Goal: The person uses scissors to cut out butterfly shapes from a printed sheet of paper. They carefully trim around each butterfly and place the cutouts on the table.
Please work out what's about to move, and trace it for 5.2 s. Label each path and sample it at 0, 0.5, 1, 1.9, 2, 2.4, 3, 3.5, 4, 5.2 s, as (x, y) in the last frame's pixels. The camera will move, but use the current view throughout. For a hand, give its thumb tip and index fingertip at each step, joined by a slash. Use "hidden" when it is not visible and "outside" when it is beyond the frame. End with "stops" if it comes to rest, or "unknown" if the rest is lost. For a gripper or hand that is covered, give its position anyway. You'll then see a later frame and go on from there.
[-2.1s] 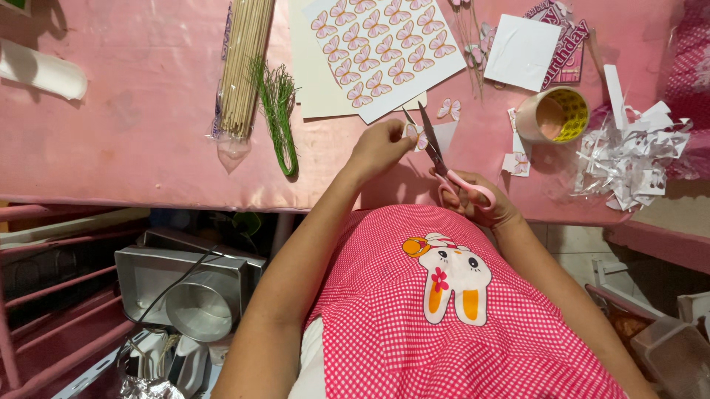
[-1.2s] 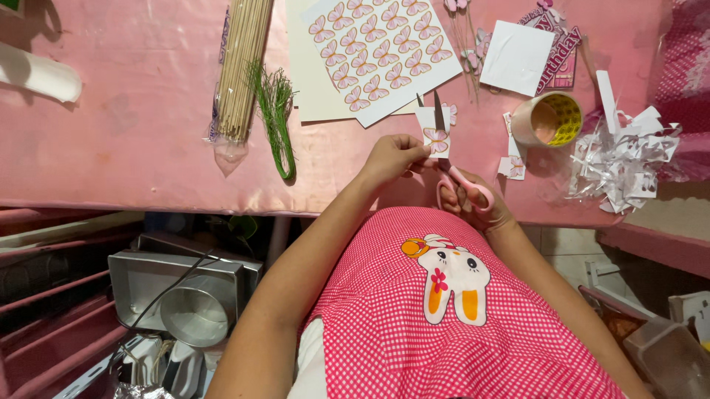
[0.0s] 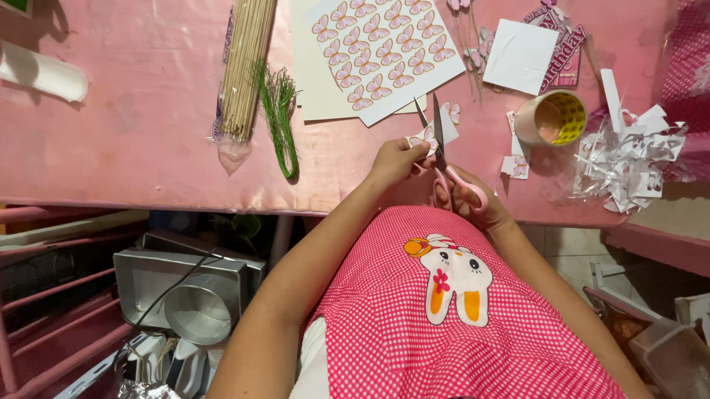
paper butterfly cutout: (425, 142) (428, 139) (430, 139) (426, 140) (427, 140) (425, 143) (421, 135) (417, 128) stops
left hand: (430, 146)/(427, 155) (438, 146)/(431, 158) (439, 143)/(430, 155) (432, 146)/(430, 156) (433, 148)/(430, 159) (432, 151)/(428, 160) (421, 142)/(418, 149) (412, 131)/(411, 140) (422, 138)/(427, 146) (412, 130)/(415, 137)

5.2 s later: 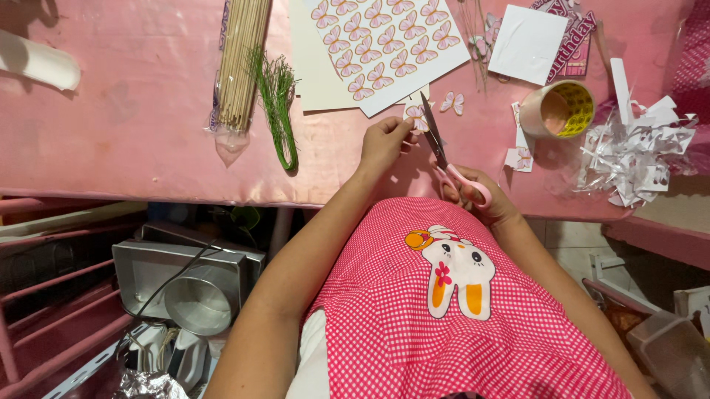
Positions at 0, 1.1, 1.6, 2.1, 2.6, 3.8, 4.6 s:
paper butterfly cutout: (417, 117) (424, 126) (424, 130) (428, 130) (431, 128) (439, 128) (442, 137)
left hand: (413, 122)/(417, 128) (421, 130)/(420, 138) (420, 133)/(420, 141) (425, 135)/(424, 143) (432, 139)/(434, 148) (434, 138)/(429, 145) (432, 148)/(429, 152)
right hand: (465, 185)/(437, 166) (473, 184)/(436, 164) (470, 184)/(435, 167) (473, 182)/(438, 168) stops

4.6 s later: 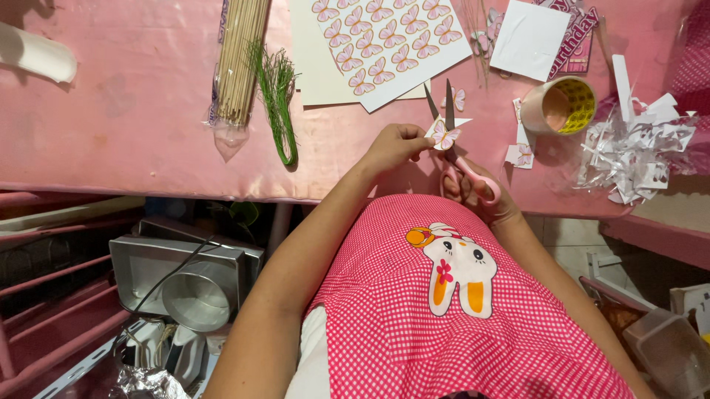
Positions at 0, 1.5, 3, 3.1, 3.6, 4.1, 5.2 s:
paper butterfly cutout: (444, 133) (428, 122) (426, 117) (427, 117) (435, 126) stops
left hand: (434, 144)/(431, 148) (434, 138)/(431, 143) (419, 122)/(420, 127) (420, 123)/(422, 130) (430, 134)/(429, 138) (424, 124)/(423, 131) (429, 136)/(427, 143)
right hand: (480, 179)/(442, 149) (470, 175)/(441, 144) (473, 182)/(443, 164) stops

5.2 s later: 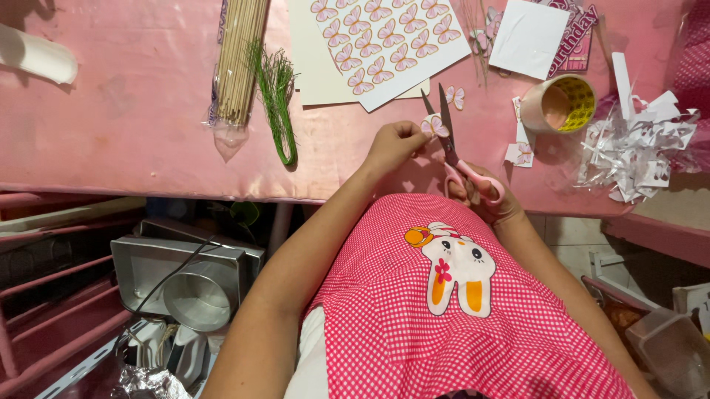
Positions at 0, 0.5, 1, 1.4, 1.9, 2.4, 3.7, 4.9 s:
right hand: (485, 180)/(444, 160) (479, 182)/(443, 156) (476, 177)/(445, 152) (477, 182)/(446, 154) (473, 187)/(446, 160) (463, 183)/(437, 153) (473, 177)/(439, 147) (468, 184)/(440, 156)

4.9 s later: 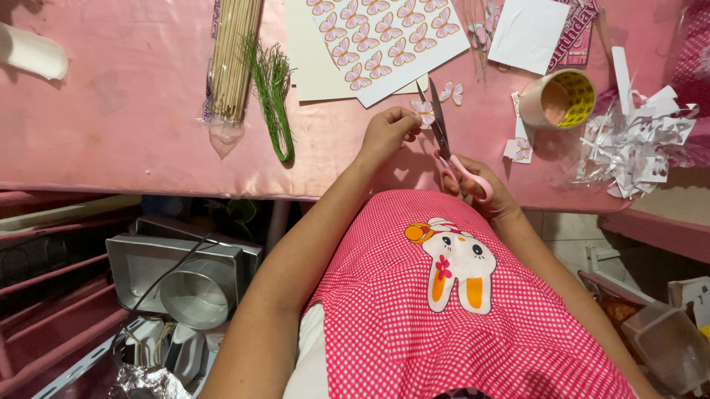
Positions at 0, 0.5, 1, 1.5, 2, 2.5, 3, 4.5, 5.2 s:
pink-handled scissors: (445, 151) (445, 150) (443, 154) (444, 152) (446, 150) (457, 145) (490, 151) (511, 164) (542, 149)
paper butterfly cutout: (423, 113) (429, 118) (428, 121) (430, 124) (432, 124) (448, 125) (483, 131) (449, 136) (432, 132)
white paper scrap: hidden hidden hidden hidden hidden hidden (454, 122) (454, 122) (472, 123)
left hand: (419, 124)/(419, 126) (425, 125)/(423, 128) (420, 128)/(419, 132) (424, 131)/(423, 135) (430, 133)/(428, 138) (439, 123)/(436, 125) (477, 135)/(474, 140) (453, 128)/(446, 130) (496, 155)/(507, 131)
right hand: (466, 181)/(438, 152) (478, 173)/(435, 148) (475, 180)/(434, 155) (482, 176)/(434, 151) (484, 174)/(436, 147) (500, 171)/(446, 139) (521, 187)/(481, 157) (512, 200)/(507, 168) (524, 182)/(537, 147)

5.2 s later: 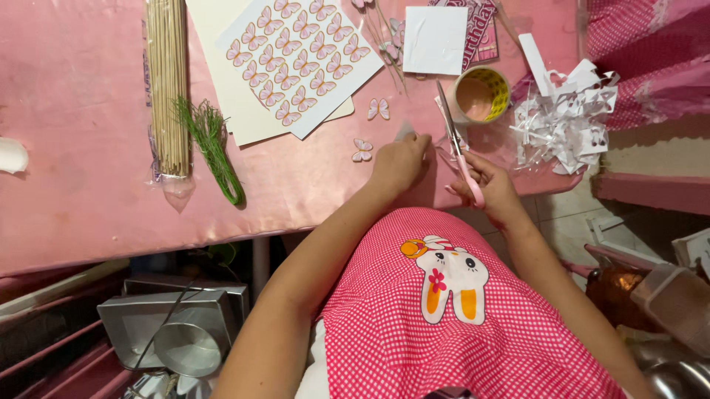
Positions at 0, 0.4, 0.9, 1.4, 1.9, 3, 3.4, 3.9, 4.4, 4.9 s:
pink-handled scissors: (457, 150) (474, 149) (462, 150) (424, 146) (407, 152) (377, 144) (376, 147) (361, 151) (363, 187) (359, 180)
paper butterfly cutout: (362, 150) (362, 150) (362, 150) (348, 141) (363, 123) (345, 123) stops
butterfly-printed paper sheet: (297, 59) (297, 59) (297, 59) (297, 59) (297, 59) (296, 93) (309, 82) (309, 87) (303, 84) (300, 85)
white paper scrap: (406, 133) (442, 139) (454, 144) stops
left hand: (424, 161)/(429, 137) (454, 170)/(460, 166) (412, 174)/(415, 165) (384, 166)/(387, 154) (376, 172)/(378, 143) (289, 170)/(247, 142) (288, 154)/(244, 140) (290, 146)/(276, 138) (292, 153)/(288, 149) (295, 155)/(296, 155)
right hand: (448, 184)/(455, 147) (471, 184)/(475, 144) (462, 190)/(463, 148) (420, 186)/(426, 147) (400, 190)/(412, 151) (374, 180)/(381, 147) (377, 179)/(382, 150) (351, 186)/(361, 151) (385, 215)/(372, 190) (376, 203)/(366, 188)

